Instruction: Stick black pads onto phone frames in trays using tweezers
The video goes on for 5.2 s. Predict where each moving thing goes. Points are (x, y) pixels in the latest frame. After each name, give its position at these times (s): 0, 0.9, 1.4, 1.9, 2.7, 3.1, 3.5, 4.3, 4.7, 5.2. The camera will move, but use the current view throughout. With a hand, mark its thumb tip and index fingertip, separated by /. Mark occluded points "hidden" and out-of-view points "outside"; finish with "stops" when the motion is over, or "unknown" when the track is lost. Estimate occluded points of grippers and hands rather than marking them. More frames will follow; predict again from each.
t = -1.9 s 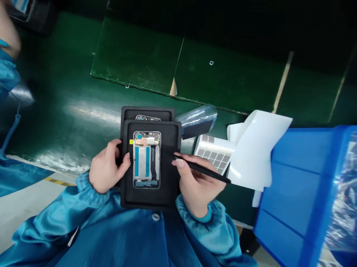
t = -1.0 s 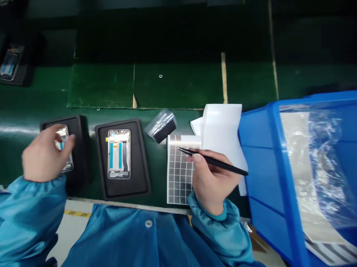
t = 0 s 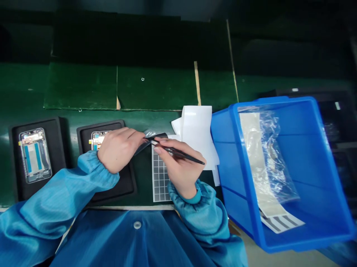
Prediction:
black tweezers: (178, 153) (171, 148) (170, 143) (132, 144) (122, 149) (121, 149) (121, 149) (186, 146) (182, 136) (186, 138)
clear film sheet with black pads: (150, 139) (152, 138) (144, 125) stops
left hand: (144, 137)/(141, 139) (143, 137)/(139, 137) (118, 153)/(116, 147) (115, 182)/(113, 178) (102, 165)/(102, 155) (102, 165)/(102, 155) (101, 166)/(103, 153) (133, 154)/(135, 147) (158, 139)/(155, 137) (158, 139)/(157, 137)
right hand: (156, 146)/(160, 142) (153, 143)/(157, 140) (152, 140)/(158, 137) (118, 143)/(124, 143) (109, 149)/(113, 148) (109, 148)/(112, 147) (109, 148)/(112, 148) (170, 142)/(175, 140) (170, 133)/(172, 132) (172, 137)/(175, 134)

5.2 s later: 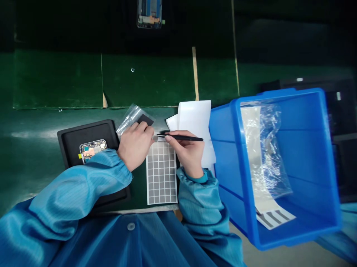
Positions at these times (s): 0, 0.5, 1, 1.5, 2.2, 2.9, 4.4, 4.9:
black tweezers: (181, 137) (180, 137) (180, 137) (180, 137) (191, 140) (138, 152) (113, 157) (113, 157)
small gray adhesive pad: hidden hidden hidden hidden (158, 138) (110, 154) hidden hidden
left hand: (151, 139)/(150, 136) (151, 140)/(150, 136) (151, 140)/(150, 136) (151, 140)/(150, 136) (151, 143)/(152, 135) (104, 151)/(107, 156) (80, 168)/(82, 162) (89, 171)/(91, 160)
right hand: (166, 136)/(169, 133) (166, 136)/(169, 133) (166, 136)/(169, 132) (166, 136)/(169, 133) (172, 136)/(177, 135) (122, 153)/(129, 148) (99, 156)/(103, 155) (100, 156)/(103, 155)

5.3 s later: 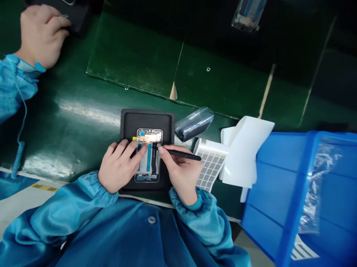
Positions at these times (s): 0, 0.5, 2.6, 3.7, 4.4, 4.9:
black tweezers: (178, 154) (179, 154) (246, 198) (269, 168) (250, 155) (259, 157)
black tray with phone frame: (248, 14) (248, 14) hidden (146, 150) stops
clear film sheet with black pads: (194, 124) (194, 124) (194, 124) (208, 134) (199, 142) (203, 118)
right hand: (160, 148)/(163, 147) (162, 148)/(165, 147) (223, 191)/(232, 190) (236, 153)/(247, 151) (222, 143)/(235, 142) (236, 143)/(239, 143)

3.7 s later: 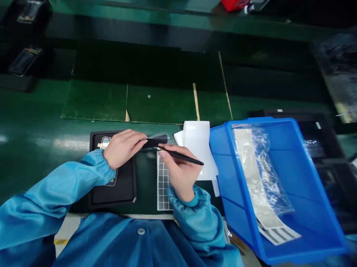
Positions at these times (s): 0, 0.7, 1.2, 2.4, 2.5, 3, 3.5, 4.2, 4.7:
black tweezers: (178, 155) (168, 150) (171, 149) (125, 153) (125, 153) (124, 154) (123, 154) (186, 150) (183, 150)
clear film sheet with black pads: (153, 142) (149, 148) (151, 130) (148, 135) stops
left hand: (146, 141)/(147, 139) (143, 143)/(143, 143) (139, 131)/(138, 123) (103, 168)/(103, 162) (103, 167)/(103, 162) (102, 167)/(103, 162) (106, 166)/(107, 154) (153, 158)/(153, 158) (160, 155)/(161, 149)
right hand: (160, 150)/(165, 147) (153, 145)/(158, 143) (157, 143)/(163, 143) (112, 152)/(116, 152) (112, 152)/(116, 152) (112, 152)/(115, 152) (112, 153)/(114, 152) (174, 147)/(178, 146) (172, 147)/(175, 145)

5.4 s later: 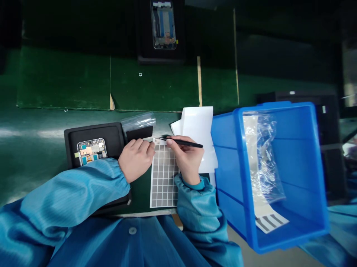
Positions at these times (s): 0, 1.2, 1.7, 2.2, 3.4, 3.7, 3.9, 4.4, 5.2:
black tweezers: (180, 142) (169, 161) (135, 162) (113, 156) (109, 155) (109, 155) (109, 155) (119, 153) (139, 153)
small gray adhesive pad: hidden (134, 159) (109, 161) hidden hidden hidden hidden hidden hidden
left hand: (155, 150)/(152, 144) (130, 158)/(132, 160) (104, 161)/(107, 160) (83, 164)/(85, 159) (84, 164)/(86, 159) (84, 164)/(86, 159) (87, 167)/(89, 157) (89, 169)/(96, 158) (83, 168)/(82, 155)
right hand: (168, 140)/(172, 137) (152, 159)/(158, 156) (120, 161)/(126, 158) (98, 155)/(103, 154) (95, 155)/(99, 155) (95, 155)/(99, 155) (95, 154)/(99, 155) (106, 156)/(112, 148) (127, 155)/(130, 149)

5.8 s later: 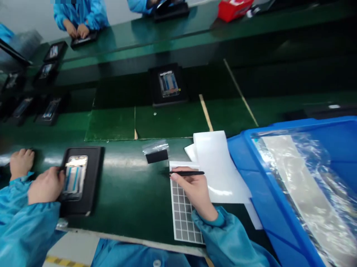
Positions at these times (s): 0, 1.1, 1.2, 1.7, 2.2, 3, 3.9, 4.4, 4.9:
black tweezers: (185, 173) (187, 170) (189, 169) (193, 173) (183, 166) (176, 156) (175, 166) stops
black tray with phone frame: (80, 180) (67, 178) (65, 178) (65, 178) hidden hidden hidden hidden hidden
black tray with phone frame: (168, 84) (120, 108) (109, 132) (121, 179) stops
clear film sheet with black pads: (156, 152) (156, 152) (156, 152) (156, 152) (165, 155) (161, 160) (162, 164) stops
left hand: (66, 169)/(62, 168) (98, 112)/(98, 113) (91, 118)/(91, 121) (138, 154)/(142, 146) (155, 154)/(158, 151) (152, 157)/(159, 149) (154, 160)/(153, 158) stops
right hand: (172, 172)/(173, 170) (177, 169)/(175, 168) (178, 168)/(176, 167) (184, 170)/(185, 168) (167, 164)/(171, 160) (169, 153)/(171, 151) (161, 165)/(165, 161) stops

